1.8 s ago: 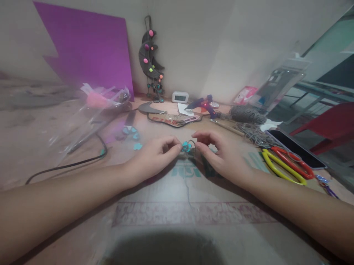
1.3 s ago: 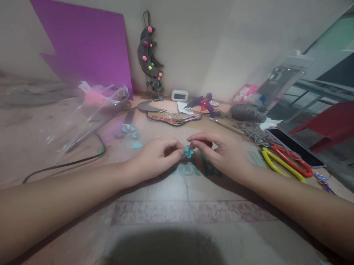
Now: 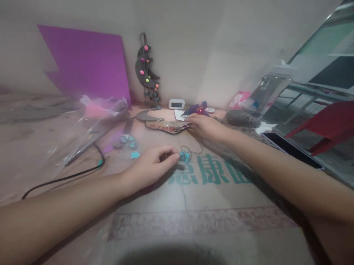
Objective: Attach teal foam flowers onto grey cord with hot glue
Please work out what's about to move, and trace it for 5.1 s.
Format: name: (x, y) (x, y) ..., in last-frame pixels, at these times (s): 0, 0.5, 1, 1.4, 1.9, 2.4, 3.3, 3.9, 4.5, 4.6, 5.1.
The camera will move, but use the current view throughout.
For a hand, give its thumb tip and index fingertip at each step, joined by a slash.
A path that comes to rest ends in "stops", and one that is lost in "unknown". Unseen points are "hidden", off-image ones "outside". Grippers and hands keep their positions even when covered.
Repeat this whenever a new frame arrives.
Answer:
teal foam flower on grey cord: (185, 156) (185, 157) (184, 157) (185, 161) (185, 161) (185, 162) (186, 163) (188, 164) (189, 166) (188, 166) (185, 157)
pink thread snips: hidden (190, 124) (202, 157) (199, 160) (198, 162) (197, 163) (198, 163) (201, 143) (203, 147) stops
left hand: (180, 156)/(176, 165) (180, 155)/(176, 165) (178, 157)/(177, 164) (180, 160)/(177, 167) (182, 163)/(179, 169) (181, 163)/(178, 170) (181, 164)/(179, 171) (183, 163)/(180, 171) (183, 166)/(180, 172) (183, 166)/(179, 173) (181, 157)/(179, 166)

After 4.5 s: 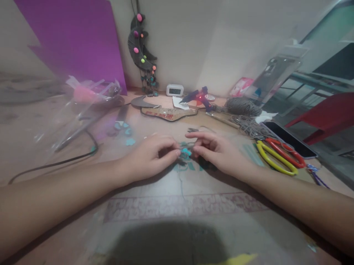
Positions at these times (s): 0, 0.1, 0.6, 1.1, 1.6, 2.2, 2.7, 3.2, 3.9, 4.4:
teal foam flower on grey cord: (186, 152) (185, 153) (182, 143) (184, 146) (184, 147) (187, 153) (193, 152) (192, 149) (188, 151) (187, 154)
left hand: (180, 152)/(177, 159) (180, 152)/(176, 160) (178, 144)/(176, 152) (178, 146)/(178, 156) (178, 147)/(178, 156) (182, 155)/(181, 160) (183, 160)/(194, 145) (170, 136)/(176, 125) (182, 151)/(180, 155) (175, 137)/(172, 143)
right hand: (193, 149)/(185, 137) (197, 140)/(191, 132) (213, 131)/(209, 119) (211, 132)/(209, 115) (216, 130)/(208, 129) (193, 154)/(189, 156) (196, 149)/(193, 159) (195, 145)/(198, 158) (193, 150)/(193, 161) (192, 151)/(192, 161)

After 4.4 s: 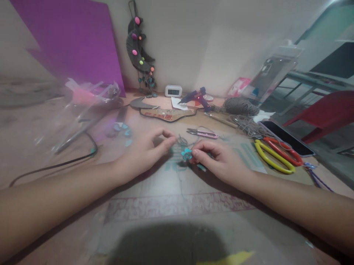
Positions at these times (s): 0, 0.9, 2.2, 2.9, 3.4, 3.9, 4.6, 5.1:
teal foam flower on grey cord: (186, 154) (185, 153) (192, 143) (185, 155) (185, 155) (187, 152) (189, 147) (190, 140)
left hand: (174, 137)/(172, 144) (171, 136)/(171, 141) (179, 144)/(175, 152) (181, 146)/(180, 152) (180, 146)/(179, 152) (178, 144)/(180, 149) (178, 144)/(182, 147) (174, 150)/(183, 145)
right hand: (191, 151)/(191, 160) (190, 156)/(190, 163) (197, 144)/(199, 154) (191, 158)/(191, 164) (191, 158)/(191, 164) (192, 154)/(193, 161) (194, 149)/(196, 158) (196, 141)/(196, 148)

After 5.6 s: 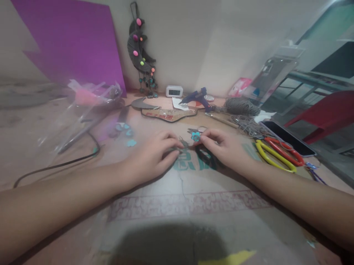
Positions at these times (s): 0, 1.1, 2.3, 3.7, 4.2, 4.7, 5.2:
teal foam flower on grey cord: (195, 136) (184, 161) stops
left hand: (177, 151)/(182, 150) (180, 155)/(173, 160) (177, 141)/(174, 147) (155, 95)/(153, 114) (155, 102)/(141, 114) unknown
right hand: (200, 139)/(199, 146) (187, 140)/(186, 142) (194, 135)/(194, 140) (197, 129)/(197, 138) (196, 131)/(196, 137) stops

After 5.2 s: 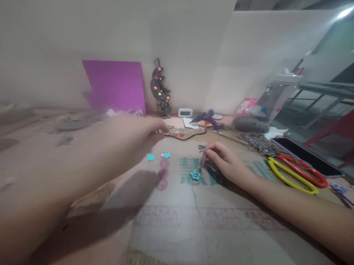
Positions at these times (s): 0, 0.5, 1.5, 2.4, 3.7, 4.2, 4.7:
right hand: (206, 151)/(205, 155) (199, 163)/(199, 167) (201, 164)/(198, 160) (212, 142)/(205, 152) (202, 164)/(195, 157) (208, 158)/(208, 158) (196, 184)/(192, 172)

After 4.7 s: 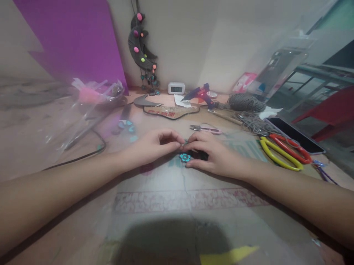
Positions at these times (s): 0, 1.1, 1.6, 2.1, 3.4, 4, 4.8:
teal foam flower on grey cord: (185, 157) (186, 145) stops
left hand: (181, 145)/(183, 146) (183, 145)/(177, 151) (183, 146)/(178, 152) stops
right hand: (186, 167)/(182, 154) (196, 150)/(191, 147) (194, 149)/(191, 148) (188, 149)/(189, 152) (188, 148)/(189, 149) (189, 146)/(191, 157) (190, 145)/(190, 151)

